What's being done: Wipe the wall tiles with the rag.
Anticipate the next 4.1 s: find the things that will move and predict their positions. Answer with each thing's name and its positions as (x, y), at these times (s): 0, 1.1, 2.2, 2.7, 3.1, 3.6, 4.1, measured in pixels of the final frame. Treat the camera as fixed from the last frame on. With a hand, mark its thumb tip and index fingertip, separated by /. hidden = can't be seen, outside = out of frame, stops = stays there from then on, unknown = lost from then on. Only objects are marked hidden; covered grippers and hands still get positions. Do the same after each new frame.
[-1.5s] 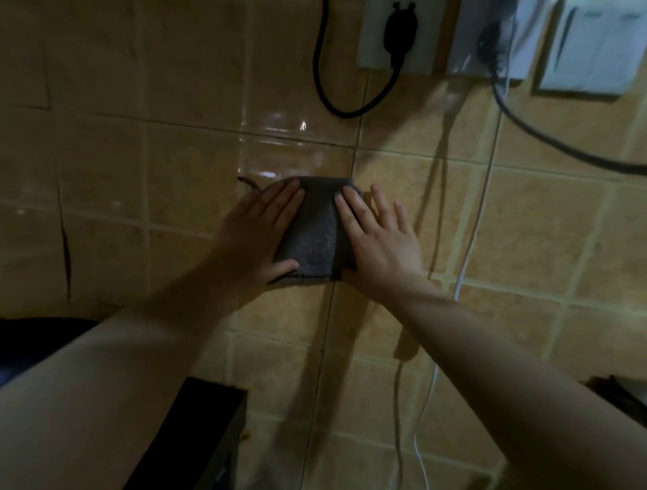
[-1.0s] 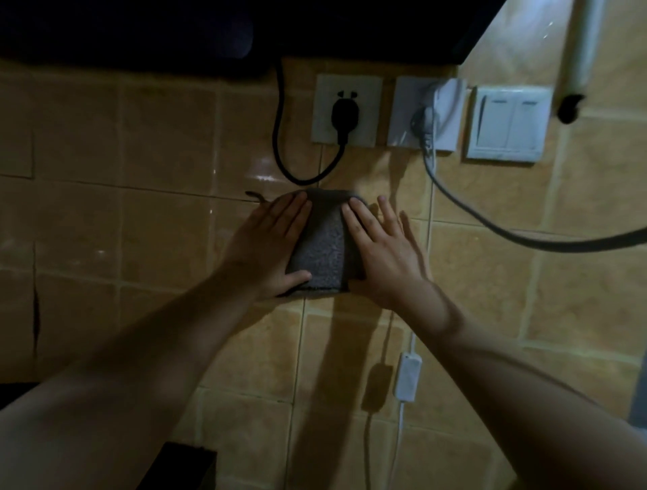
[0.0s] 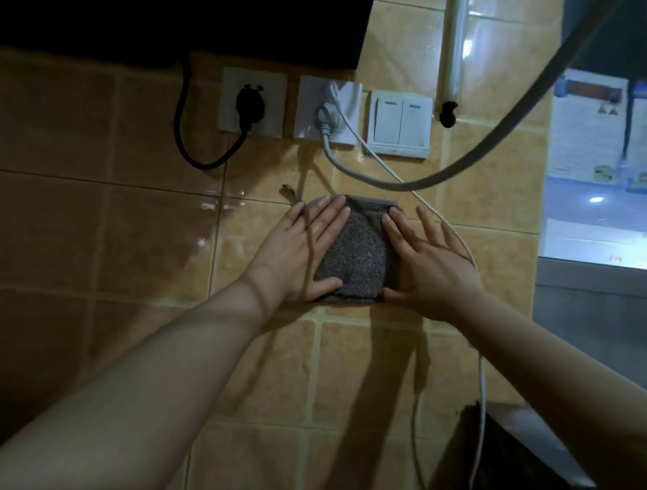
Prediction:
gray rag: (358, 249) (348, 305) (220, 329) (216, 369) (281, 375) (354, 383) (365, 414)
left hand: (345, 275)/(347, 199) (335, 326)/(334, 256) (210, 353)/(198, 283) (205, 391)/(194, 324) (266, 399)/(262, 329) (340, 407)/(341, 340) (354, 439)/(355, 371)
right hand: (371, 286)/(386, 206) (365, 337)/(374, 259) (241, 359)/(242, 284) (238, 395)/(239, 321) (299, 403)/(306, 328) (372, 412)/(383, 338) (385, 442)/(399, 369)

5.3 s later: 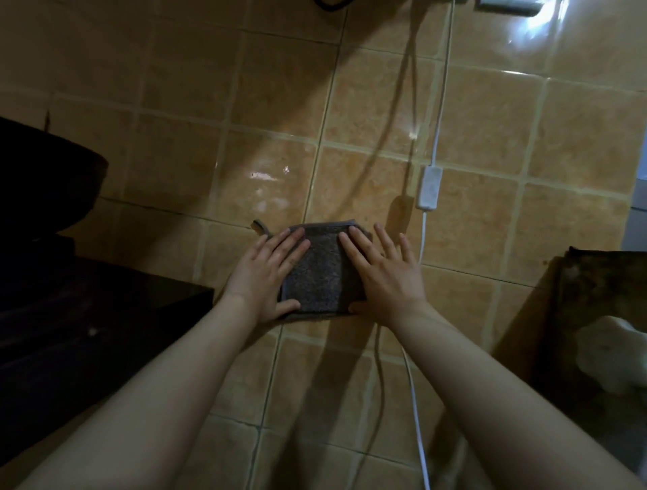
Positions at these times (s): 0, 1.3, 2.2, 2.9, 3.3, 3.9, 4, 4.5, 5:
gray rag: (320, 268) (351, 310) (430, 352) (371, 365) (302, 370) (265, 405) (264, 408) (276, 403) (331, 403)
left hand: (308, 296)/(307, 233) (334, 335)/(339, 271) (410, 375)/(426, 314) (352, 387)/(366, 329) (285, 394)/(288, 335) (254, 428)/(242, 369) (251, 429)/(239, 373) (261, 422)/(254, 367) (315, 429)/(315, 369)
right hand: (343, 298)/(343, 223) (372, 342)/(380, 268) (443, 387)/(463, 317) (389, 403)/(405, 332) (323, 405)/(332, 335) (291, 436)/(293, 367) (289, 438)/(290, 371) (298, 435)/(303, 364) (357, 457)/(367, 375)

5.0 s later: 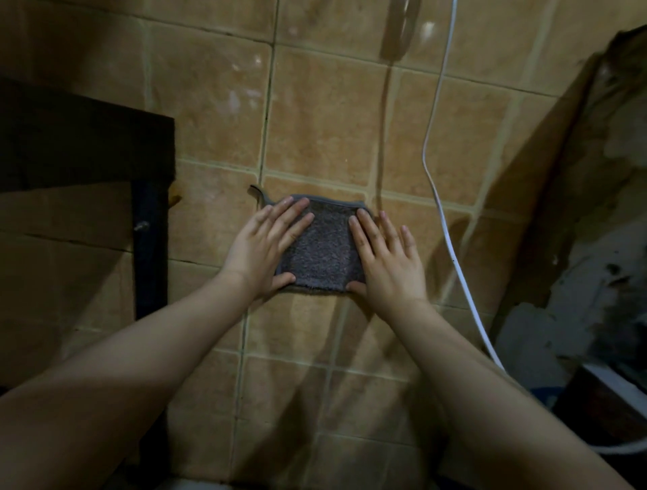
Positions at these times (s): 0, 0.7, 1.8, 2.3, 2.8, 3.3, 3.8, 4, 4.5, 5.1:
gray rag: (321, 245) (403, 271) (384, 321) (349, 319) (263, 323) (248, 343) (244, 363) (245, 369) (291, 378) (336, 392)
left hand: (306, 270)/(302, 201) (384, 294)/(395, 232) (364, 351)/(378, 298) (328, 348)/(340, 299) (248, 350)/(243, 302) (236, 367)/(223, 325) (230, 388)/(221, 345) (231, 395)/(222, 352) (270, 402)/(273, 366) (309, 416)/(323, 379)
right hand: (349, 296)/(359, 221) (423, 318)/(444, 246) (405, 355)/(422, 300) (372, 353)/(382, 293) (296, 356)/(289, 293) (279, 372)/(272, 315) (272, 394)/(266, 341) (273, 397)/(269, 345) (316, 405)/(318, 352) (356, 417)/(364, 370)

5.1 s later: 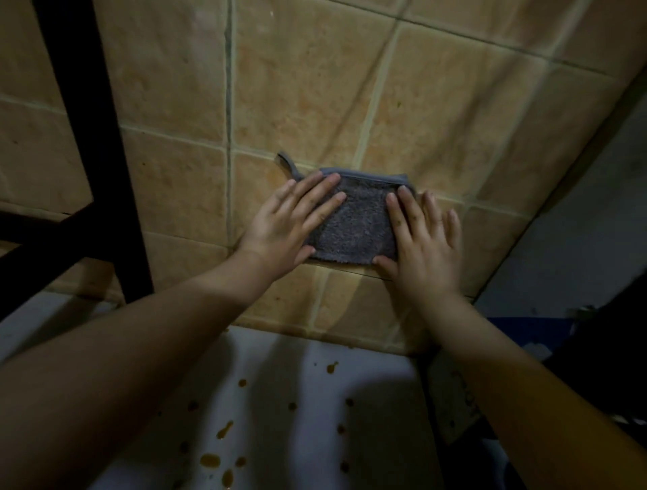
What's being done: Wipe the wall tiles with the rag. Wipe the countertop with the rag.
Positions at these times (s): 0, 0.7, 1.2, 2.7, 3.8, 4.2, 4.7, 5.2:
gray rag: (356, 218) (348, 238) (266, 229) (239, 248) (211, 372) (201, 356) (218, 358) (278, 370)
left hand: (319, 249)/(343, 187) (314, 267)/(340, 216) (237, 256)/(247, 202) (221, 259)/(228, 210) (197, 382)/(198, 332) (184, 368)/(190, 316) (203, 370)/(207, 320) (266, 386)/(265, 333)
right hand: (377, 255)/(396, 190) (373, 276)/(391, 215) (302, 271)/(303, 205) (240, 279)/(267, 224) (211, 400)/(230, 346) (203, 383)/(221, 328) (222, 380)/(240, 326) (284, 392)/(298, 338)

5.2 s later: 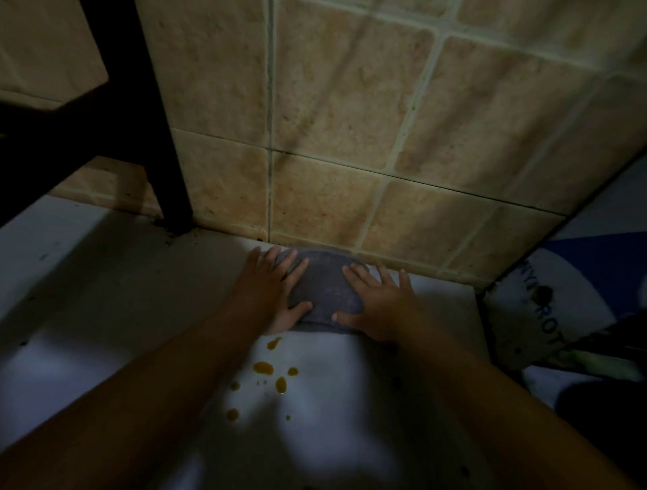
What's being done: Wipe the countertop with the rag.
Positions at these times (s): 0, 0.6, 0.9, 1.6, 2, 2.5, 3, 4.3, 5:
gray rag: (325, 289) (388, 298) (405, 301) (416, 307) (424, 325) (422, 352) (425, 355) (360, 328) (307, 358)
left hand: (315, 303)/(309, 252) (382, 305)/(373, 258) (398, 312)/(391, 263) (406, 321)/(403, 270) (415, 344)/(413, 292) (408, 373)/(405, 314) (420, 375)/(423, 318) (353, 343)/(351, 290) (290, 392)/(293, 315)
right hand: (332, 311)/(344, 259) (395, 321)/(408, 270) (410, 324)/(424, 274) (421, 330)/(438, 279) (430, 352)/(451, 298) (425, 383)/(449, 323) (424, 379)/(448, 325) (364, 356)/(379, 297) (311, 393)/(329, 318)

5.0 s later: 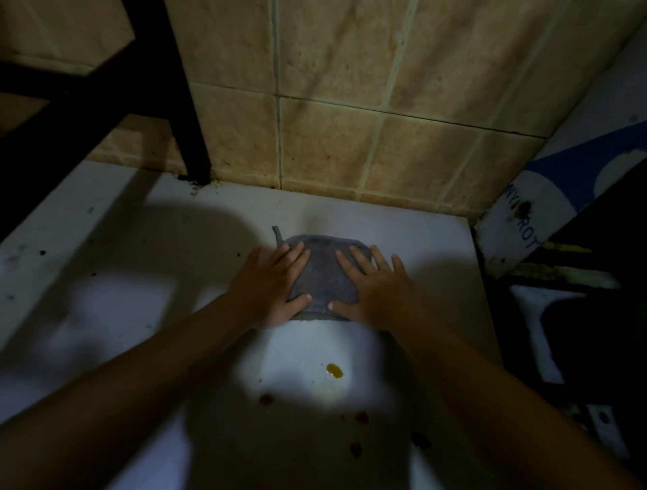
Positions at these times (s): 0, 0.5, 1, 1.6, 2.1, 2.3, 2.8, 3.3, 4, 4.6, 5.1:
gray rag: (322, 276) (308, 268) (255, 258) (229, 276) (235, 302) (243, 309) (279, 314) (289, 312) (299, 313) (372, 334) (418, 338)
left hand: (311, 297)/(308, 245) (296, 284)/(295, 235) (243, 274)/(239, 228) (218, 297)/(208, 249) (221, 332)/(212, 278) (233, 332)/(222, 280) (262, 342)/(259, 281) (267, 334)/(273, 275) (281, 343)/(284, 279) (359, 355)/(359, 293) (404, 357)/(411, 299)
right hand: (328, 301)/(339, 246) (313, 291)/(324, 237) (261, 280)/(268, 227) (233, 299)/(241, 242) (236, 328)/(248, 264) (247, 337)/(260, 273) (284, 344)/(298, 276) (297, 330)/(311, 271) (305, 343)/(317, 271) (372, 370)/(392, 296) (422, 369)/(445, 304)

